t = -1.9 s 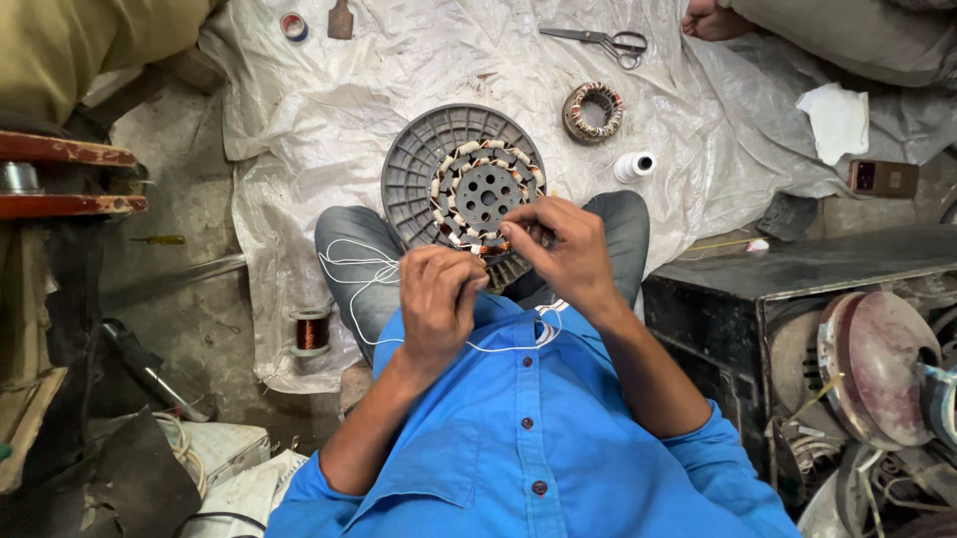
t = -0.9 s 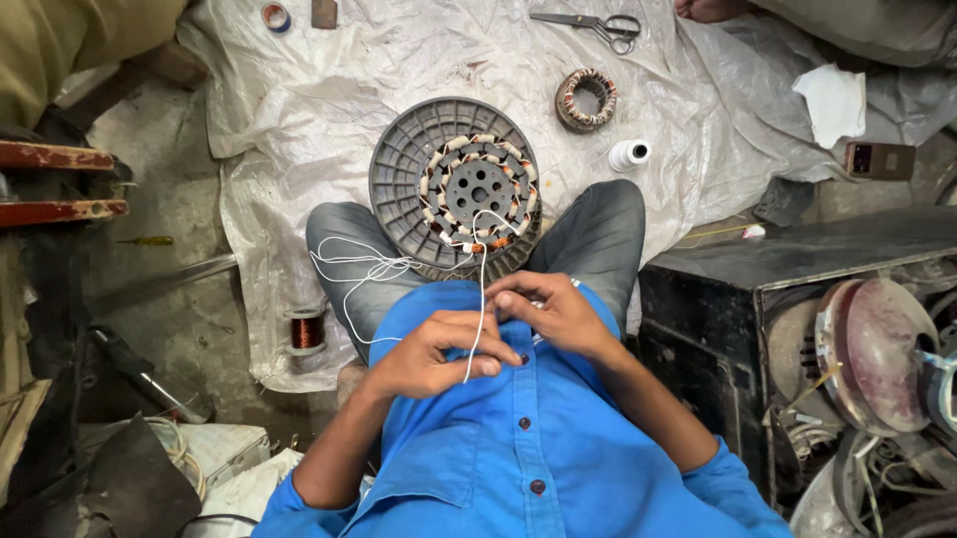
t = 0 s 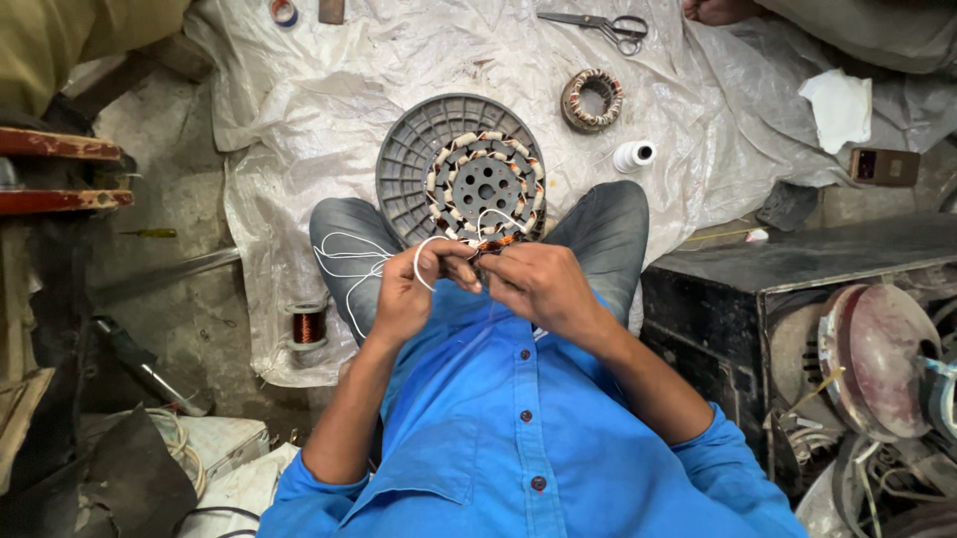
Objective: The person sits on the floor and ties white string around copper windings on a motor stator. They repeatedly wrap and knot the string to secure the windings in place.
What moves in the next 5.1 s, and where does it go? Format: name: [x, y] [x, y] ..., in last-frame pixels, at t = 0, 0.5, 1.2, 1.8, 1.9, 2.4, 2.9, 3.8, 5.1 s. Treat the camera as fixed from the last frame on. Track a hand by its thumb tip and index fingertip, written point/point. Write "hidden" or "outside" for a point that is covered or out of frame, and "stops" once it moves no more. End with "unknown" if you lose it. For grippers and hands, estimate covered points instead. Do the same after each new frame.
white string: [426, 248] [450, 278] [472, 292] [479, 297] [467, 292] [492, 298] [523, 315] [527, 340] [526, 335]
left hand: [427, 255]/[468, 255] [446, 287]/[496, 276] [514, 329]/[527, 290] [523, 340]/[535, 306] [508, 312]/[517, 272] [538, 392]/[547, 385] [512, 322]/[530, 290] [493, 300]/[520, 306] [514, 372]/[533, 349]
right hand: [492, 282]/[483, 263] [524, 357]/[510, 354] [663, 232]/[661, 225] [540, 295]/[525, 280] [562, 341]/[542, 342] [509, 282]/[499, 268] [641, 436]/[624, 433] [609, 409]/[583, 403] [506, 285]/[493, 278]

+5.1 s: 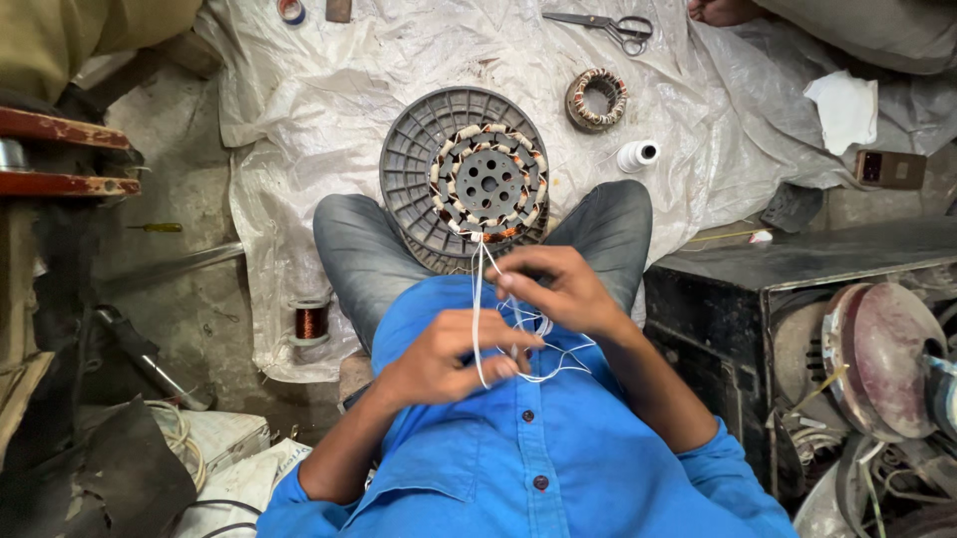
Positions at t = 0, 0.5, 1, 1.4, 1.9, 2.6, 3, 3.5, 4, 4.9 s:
white string: [526, 332] [527, 348] [523, 342] [525, 341] [515, 365] [514, 357] [514, 358] [513, 361] [514, 365] [513, 346]
left hand: [514, 369]/[534, 346] [490, 300]/[507, 305] [501, 312]/[503, 316] [473, 285]/[477, 266] [503, 338]/[512, 325] [489, 250]/[490, 233] [469, 255]/[466, 228] [476, 250]/[474, 236] [478, 256]/[483, 227] [475, 242]/[480, 232]
right hand: [507, 282]/[494, 275] [534, 353]/[529, 333] [493, 265]/[482, 271] [496, 303]/[488, 297] [537, 323]/[526, 331] [487, 298]/[474, 298] [485, 302]/[466, 293] [477, 302]/[461, 299] [476, 312]/[461, 305] [496, 308]/[492, 297]

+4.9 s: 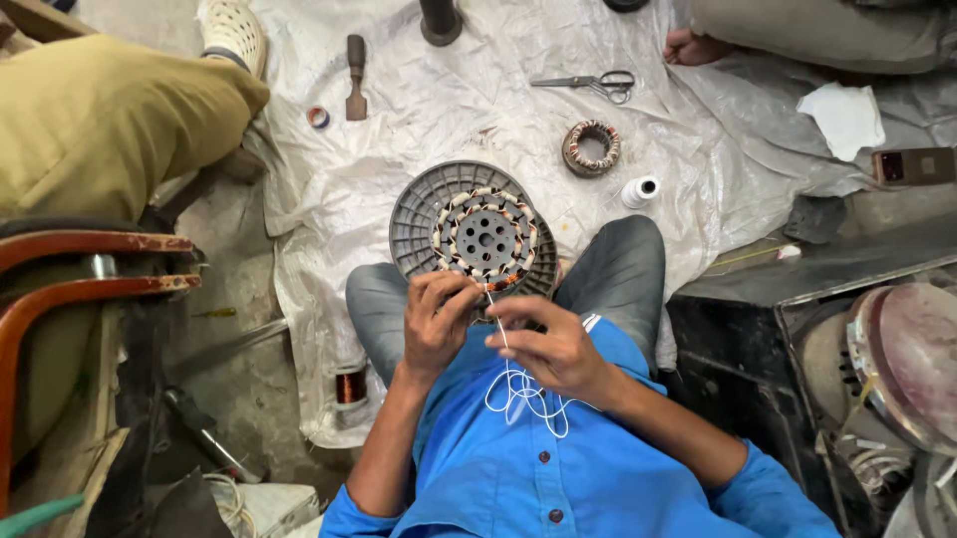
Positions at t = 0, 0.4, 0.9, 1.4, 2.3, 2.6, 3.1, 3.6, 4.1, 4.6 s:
white string: [519, 389] [517, 395] [522, 396] [523, 396] [516, 399] [519, 393] [526, 391] [525, 382] [543, 365] [536, 365]
left hand: [476, 294]/[478, 284] [473, 297]/[485, 282] [478, 289]/[475, 286] [481, 292]/[476, 288] [476, 291]/[478, 281] [477, 296]/[490, 279] [471, 298]/[487, 280] [512, 337]/[509, 306] [508, 339]/[502, 324] [500, 356]/[489, 335]
right hand: [499, 353]/[493, 343] [490, 369]/[485, 355] [489, 352]/[489, 347] [479, 345]/[484, 341] [475, 359]/[477, 356] [499, 352]/[498, 351] [515, 349]/[506, 343] [536, 346]/[529, 342] [784, 208]/[764, 236] [545, 350]/[548, 339]

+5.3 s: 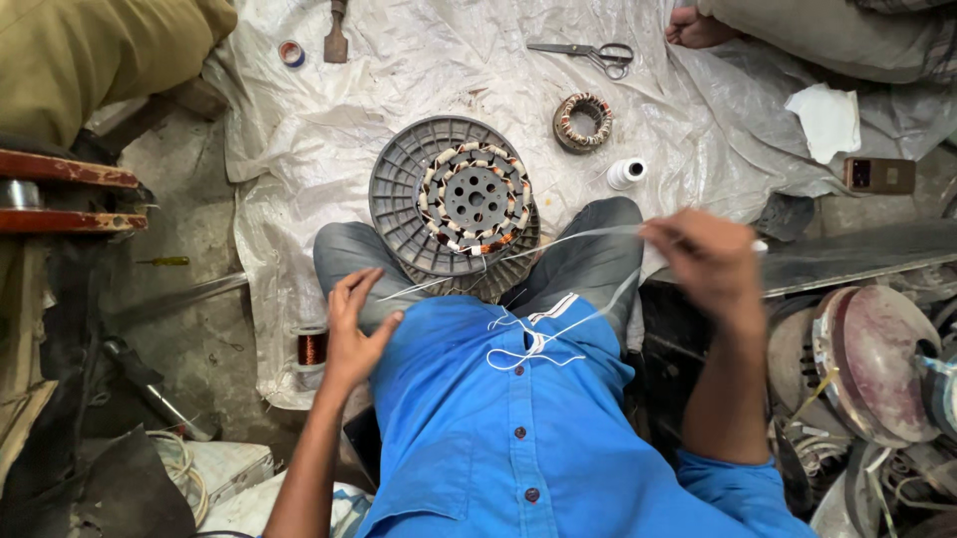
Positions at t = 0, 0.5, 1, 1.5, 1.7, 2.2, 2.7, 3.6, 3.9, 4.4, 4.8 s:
white string: [538, 332] [499, 284] [468, 278] [442, 266] [440, 271] [431, 264] [472, 315] [489, 345] [487, 351] [489, 353] [488, 343]
left hand: [395, 311]/[383, 277] [330, 287]/[345, 298] [495, 347]/[498, 314] [303, 289]/[228, 273] [507, 365]/[485, 299] [293, 274]/[267, 259] [461, 330]/[461, 332] [496, 335]/[490, 312] [503, 310]/[498, 284] [483, 279]/[480, 268] [492, 275]/[501, 260]
right hand: [642, 234]/[650, 226] [578, 287]/[581, 274] [505, 349]/[510, 334] [602, 267]/[601, 258] [521, 332]/[521, 320] [598, 267]/[599, 257] [535, 307]/[534, 297] [564, 259]/[587, 210] [535, 273]/[530, 263] [522, 295]/[525, 282] [534, 247]/[539, 242]

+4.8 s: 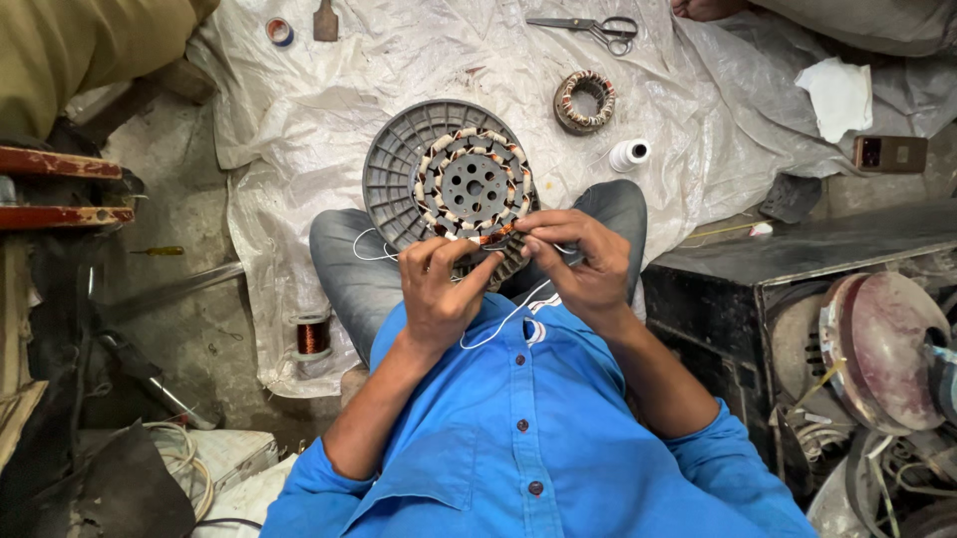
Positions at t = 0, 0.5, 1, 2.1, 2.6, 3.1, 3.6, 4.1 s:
white string: [486, 338] [483, 338] [482, 338] [488, 335] [499, 309] [470, 271] [458, 253] [451, 266]
left hand: [489, 267]/[497, 252] [489, 263]/[500, 251] [479, 267]/[481, 260] [486, 257]/[480, 246] [489, 308]/[489, 301] [483, 290]/[482, 278] [477, 283]/[473, 275] [470, 299]/[465, 293]
right hand: [531, 239]/[536, 234] [520, 229]/[529, 223] [516, 227]/[523, 220] [499, 210]/[498, 198] [519, 240]/[523, 208] [493, 364]/[481, 344] [489, 266]/[497, 258] [488, 259]/[487, 254]

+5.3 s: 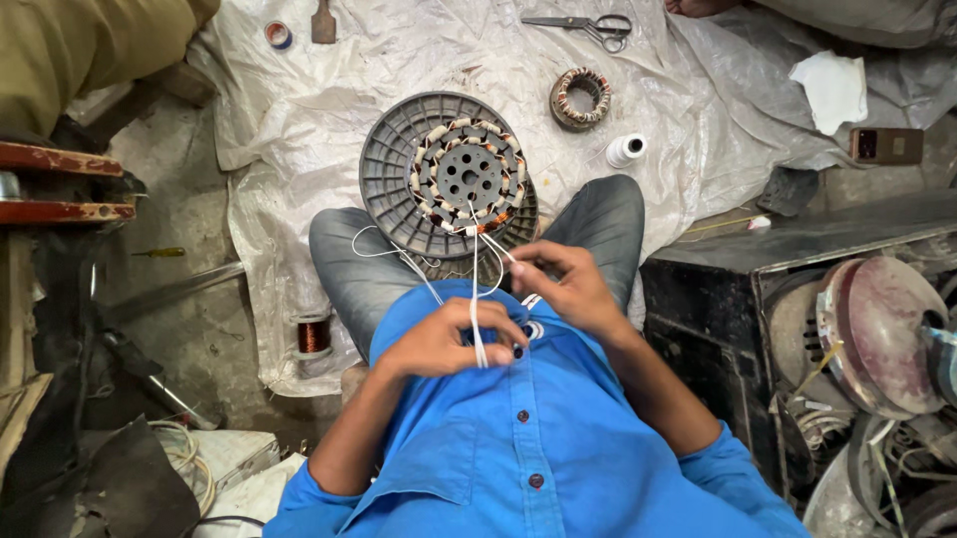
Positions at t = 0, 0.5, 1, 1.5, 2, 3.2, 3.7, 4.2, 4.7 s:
white string: [477, 291] [481, 285] [488, 293] [475, 278] [500, 280] [504, 295] [586, 345] [572, 325] [597, 302]
left hand: [507, 363]/[521, 345] [514, 338]/[532, 304] [538, 394]/[565, 352] [420, 285]/[425, 262] [562, 382]/[564, 364] [483, 321]/[480, 294] [581, 353]/[604, 295] [546, 371]/[550, 355] [538, 361]/[533, 344]
right hand: [517, 270]/[507, 262] [582, 350]/[575, 347] [516, 274]/[505, 264] [580, 337]/[566, 334] [585, 296]/[558, 272] [643, 323]/[611, 325] [697, 429]/[659, 400] [609, 288]/[615, 230] [737, 192]/[746, 194]

